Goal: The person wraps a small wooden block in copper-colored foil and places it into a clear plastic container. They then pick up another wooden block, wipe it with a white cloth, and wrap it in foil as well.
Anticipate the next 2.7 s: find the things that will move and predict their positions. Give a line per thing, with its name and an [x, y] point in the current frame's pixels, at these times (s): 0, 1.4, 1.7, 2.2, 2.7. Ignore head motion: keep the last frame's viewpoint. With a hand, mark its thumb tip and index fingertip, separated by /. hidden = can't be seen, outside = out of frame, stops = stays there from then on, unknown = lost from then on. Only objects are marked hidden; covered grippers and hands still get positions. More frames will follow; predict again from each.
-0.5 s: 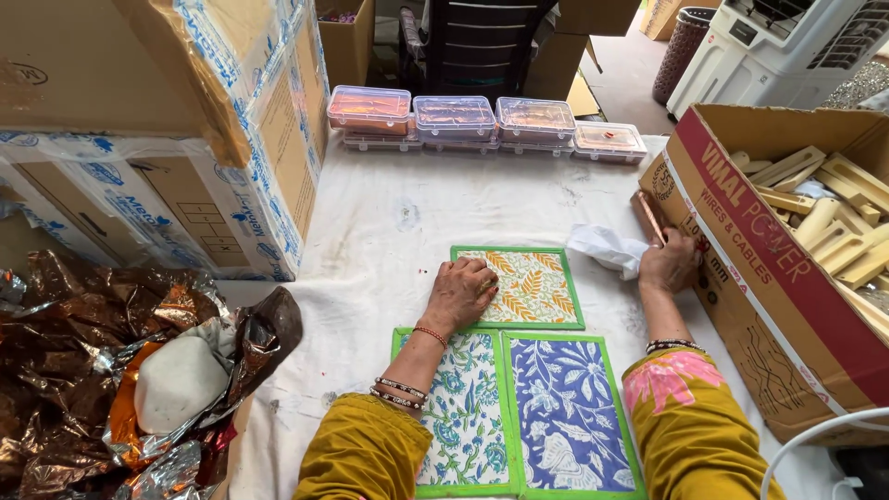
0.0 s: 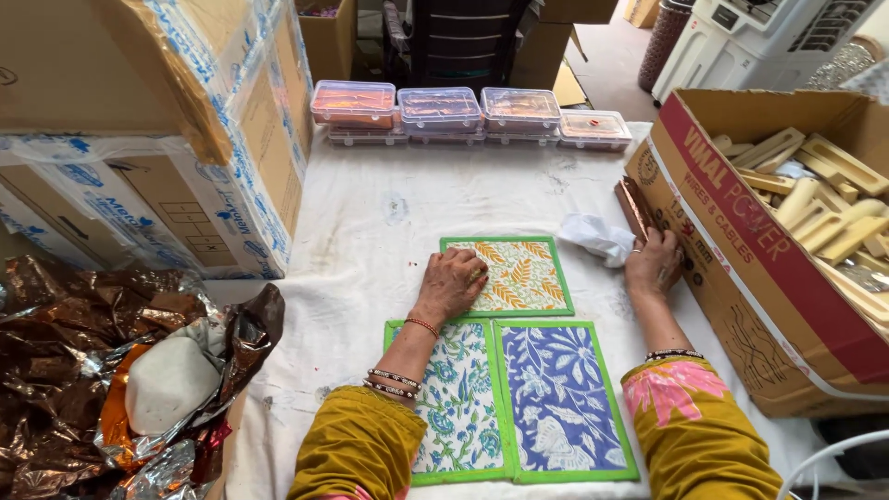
bunch of pale wooden blocks: hidden hidden hidden [823, 140] [504, 280]
left hand: [486, 279]/[483, 270] [483, 277]/[482, 269] [485, 278]/[483, 268] [485, 277]/[484, 266] [483, 260]/[478, 230]
right hand: [637, 241]/[651, 228] [793, 247]/[805, 227] [777, 248]/[793, 223] [818, 162]/[843, 149] [506, 291]/[499, 259]

